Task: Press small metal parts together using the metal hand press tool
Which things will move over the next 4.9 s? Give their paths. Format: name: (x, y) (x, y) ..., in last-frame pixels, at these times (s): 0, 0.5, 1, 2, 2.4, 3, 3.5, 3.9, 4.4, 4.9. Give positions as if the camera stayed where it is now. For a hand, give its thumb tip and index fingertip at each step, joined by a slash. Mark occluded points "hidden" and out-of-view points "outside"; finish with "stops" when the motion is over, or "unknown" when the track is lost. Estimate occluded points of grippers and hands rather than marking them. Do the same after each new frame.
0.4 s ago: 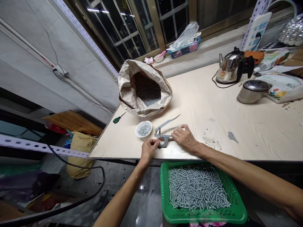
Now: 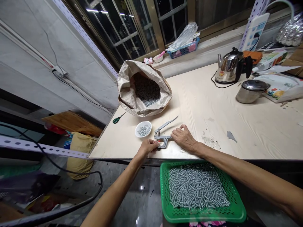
metal hand press tool: (165, 137) (165, 141) (165, 141) (169, 140) (163, 142) (162, 142) stops
small metal pin: (159, 143) (159, 149) (159, 150) hidden hidden hidden hidden hidden hidden hidden
small metal pin: hidden hidden hidden hidden hidden hidden hidden hidden (148, 135) (154, 146)
left hand: (162, 143)/(158, 147) (164, 150)/(158, 151) (163, 150)/(158, 153) (170, 141)/(169, 142) (162, 139)/(159, 138) (155, 149)/(155, 151) (143, 130)/(144, 131) (145, 131)/(147, 132) (147, 135)/(149, 135) (155, 147)/(154, 149)
right hand: (173, 134)/(174, 137) (174, 145)/(168, 129) (175, 144)/(172, 133) (171, 138)/(172, 141) (172, 143)/(168, 135) (170, 139)/(172, 139) stops

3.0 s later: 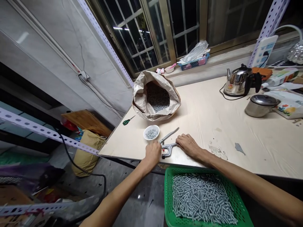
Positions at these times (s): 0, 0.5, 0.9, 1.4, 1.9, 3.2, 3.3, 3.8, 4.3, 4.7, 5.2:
small metal pin: hidden hidden hidden (156, 138) (161, 149) (163, 154) (163, 154) hidden hidden hidden hidden
left hand: (162, 152)/(162, 153) (151, 133)/(152, 134) (154, 134)/(155, 135) (156, 138)/(157, 138) (162, 150)/(161, 152) (165, 154)/(160, 158) (165, 154)/(160, 158) (176, 149)/(175, 142) (176, 145)/(174, 144) (166, 152)/(161, 148) (151, 149)/(154, 149)
right hand: (177, 144)/(178, 145) (176, 144)/(177, 145) (176, 143)/(177, 144) (176, 144)/(177, 145) (176, 143)/(177, 146) (179, 150)/(177, 140) (179, 150)/(178, 142) (177, 150)/(179, 142) (177, 144)/(179, 143) (178, 141)/(177, 139) (177, 148)/(179, 149)

